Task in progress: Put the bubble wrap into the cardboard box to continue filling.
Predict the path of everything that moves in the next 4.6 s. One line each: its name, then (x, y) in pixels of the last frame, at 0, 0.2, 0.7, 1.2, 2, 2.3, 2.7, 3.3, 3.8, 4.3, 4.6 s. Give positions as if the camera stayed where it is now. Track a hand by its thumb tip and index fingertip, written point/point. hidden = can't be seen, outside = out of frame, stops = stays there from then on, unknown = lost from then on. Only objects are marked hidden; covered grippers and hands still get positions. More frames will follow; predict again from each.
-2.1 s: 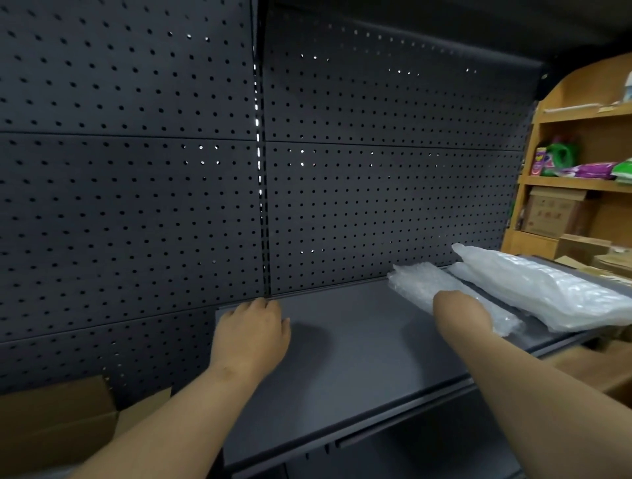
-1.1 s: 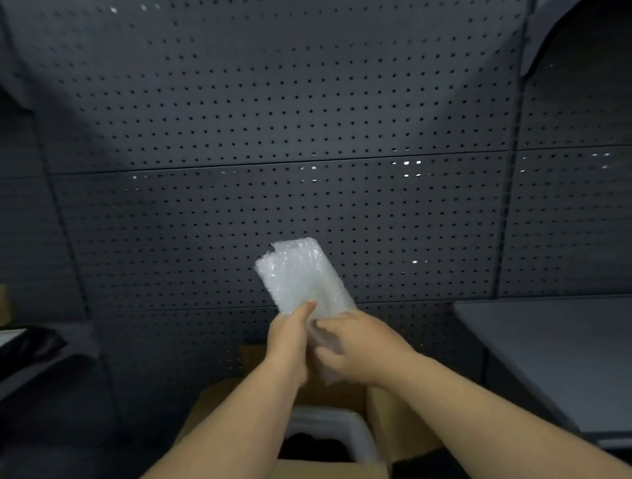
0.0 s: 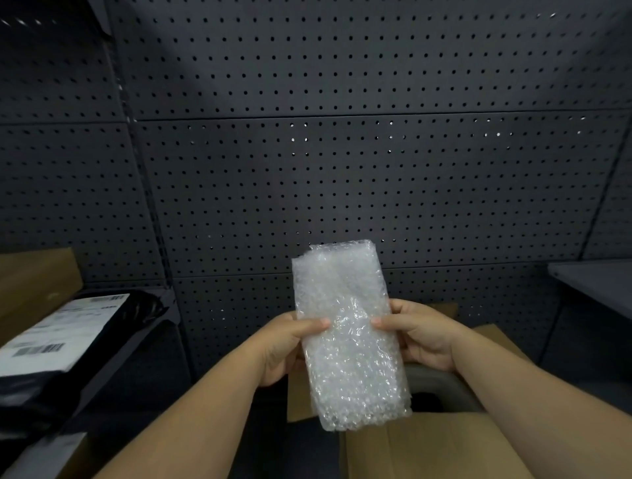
clear folded bubble wrap: (350, 336) (359, 335) (369, 329) (373, 316) (417, 359) (416, 364) (419, 373) (419, 398) (420, 396) (421, 409) (416, 405)
left hand: (333, 326)/(333, 320) (344, 326)/(342, 318) (348, 326)/(348, 316) (356, 317)/(356, 305) (380, 353)/(390, 349) (379, 358)/(387, 355) (378, 368)/(390, 361) (387, 398)/(392, 385) (382, 394)/(396, 387) (399, 406)/(395, 420) (399, 406)/(393, 415)
right hand: (367, 325)/(358, 315) (373, 324)/(361, 317) (385, 320)/(368, 306) (384, 328)/(372, 312) (441, 351)/(421, 342) (438, 355)/(430, 356) (451, 364)/(428, 360) (452, 399)/(438, 400) (458, 395)/(442, 397) (453, 410)/(442, 407) (444, 407)/(447, 414)

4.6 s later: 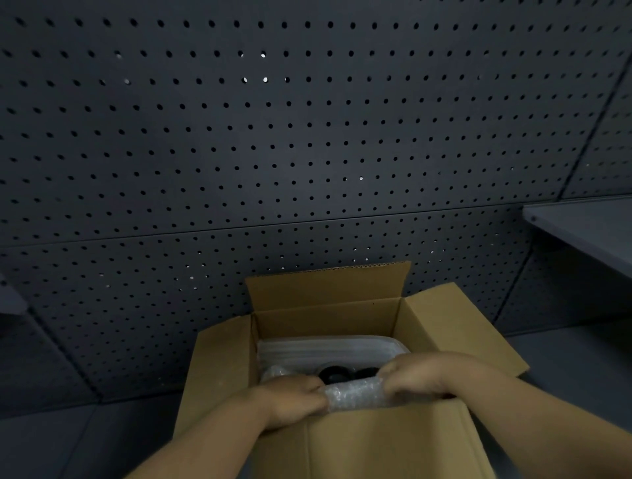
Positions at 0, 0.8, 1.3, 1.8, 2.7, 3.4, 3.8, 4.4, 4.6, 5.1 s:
clear folded bubble wrap: (354, 395) (355, 401) (361, 404) (363, 416) (366, 416) (369, 401) (361, 405) stops
left hand: (330, 402)/(327, 405) (330, 402)/(328, 410) (339, 407)/(330, 411) (349, 398)/(341, 391) (320, 422)/(319, 415) (331, 402)/(325, 365) (325, 411)/(295, 338) (325, 415)/(296, 340) (324, 415)/(301, 348) (326, 415)/(298, 354)
right hand: (388, 394)/(390, 404) (384, 405)/(382, 406) (385, 399)/(374, 400) (393, 405)/(386, 404) (378, 411)/(369, 400) (380, 392)/(369, 340) (373, 398)/(380, 327) (374, 389)/(387, 336) (374, 392)/(389, 340) (371, 397)/(390, 341)

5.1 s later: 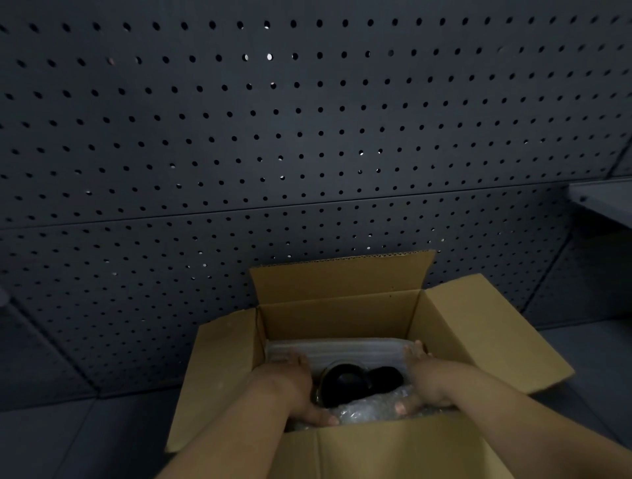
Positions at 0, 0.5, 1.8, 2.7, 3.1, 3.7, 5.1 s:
clear folded bubble wrap: (371, 410) (385, 406) (376, 411) (379, 423) (374, 408) (369, 406) (370, 428)
left hand: (338, 419)/(306, 350) (337, 421)/(312, 351) (340, 422)/(311, 348) (344, 423)/(356, 410) (340, 405)/(352, 394) (322, 405)/(293, 347) (301, 340)/(280, 318)
right hand: (388, 399)/(407, 337) (404, 362)/(420, 351) (404, 386)/(398, 340) (407, 417)/(381, 405) (405, 397)/(385, 391) (409, 376)/(396, 331) (433, 332)/(419, 288)

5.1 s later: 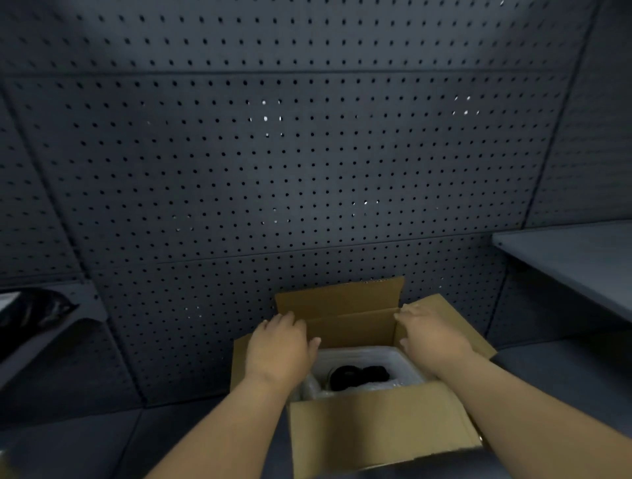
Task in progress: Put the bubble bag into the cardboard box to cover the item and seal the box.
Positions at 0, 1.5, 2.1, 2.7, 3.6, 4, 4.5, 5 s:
white bubble bag: hidden outside outside outside outside (536, 240) (379, 312) (351, 350)
left hand: (319, 332)/(303, 323) outside outside/(623, 217) outside (625, 216)/(579, 204) (509, 225)/(411, 190) (327, 294)/(316, 295) (336, 335)/(325, 301)
right hand: (403, 331)/(394, 303) outside outside outside outside (593, 212)/(579, 196) (404, 251)/(403, 234) (364, 336)/(366, 316)

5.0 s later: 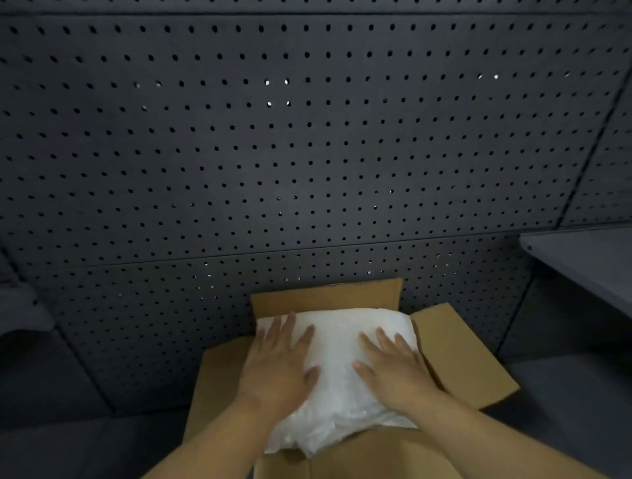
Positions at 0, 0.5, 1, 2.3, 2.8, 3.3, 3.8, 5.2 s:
white bubble bag: (338, 373) (337, 381) (338, 386) (341, 386) (345, 382) stops
left hand: (318, 356)/(309, 313) (335, 386)/(327, 352) (341, 409)/(330, 360) (328, 433)/(323, 364) (235, 371)/(205, 350) (201, 370)/(209, 383) (215, 351)/(212, 343) (318, 361)/(305, 374)
right hand: (354, 357)/(359, 329) (346, 367)/(348, 333) (342, 381)/(345, 348) (393, 407)/(356, 364) (453, 326)/(462, 300) (416, 296)/(428, 316) (381, 296)/(380, 297) (459, 415)/(403, 379)

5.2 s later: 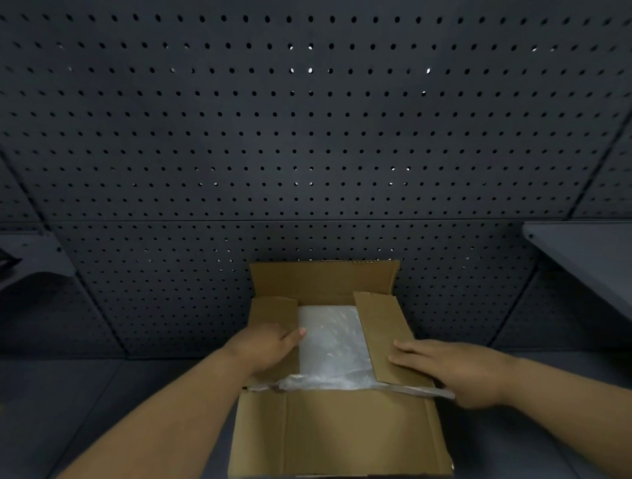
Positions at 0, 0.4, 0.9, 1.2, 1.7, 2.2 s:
brown cardboard box: (336, 380) (337, 378) (333, 369) (335, 369) (333, 366) (329, 361)
left hand: (306, 326)/(294, 339) (304, 323)/(294, 340) (299, 294)/(292, 305) (321, 350)/(320, 309) (322, 350)/(299, 277) (318, 349)/(297, 306)
right hand: (434, 389)/(384, 351) (424, 424)/(397, 349) (395, 354)/(396, 320) (384, 355)/(395, 278) (343, 307)/(348, 288) (356, 336)/(350, 305)

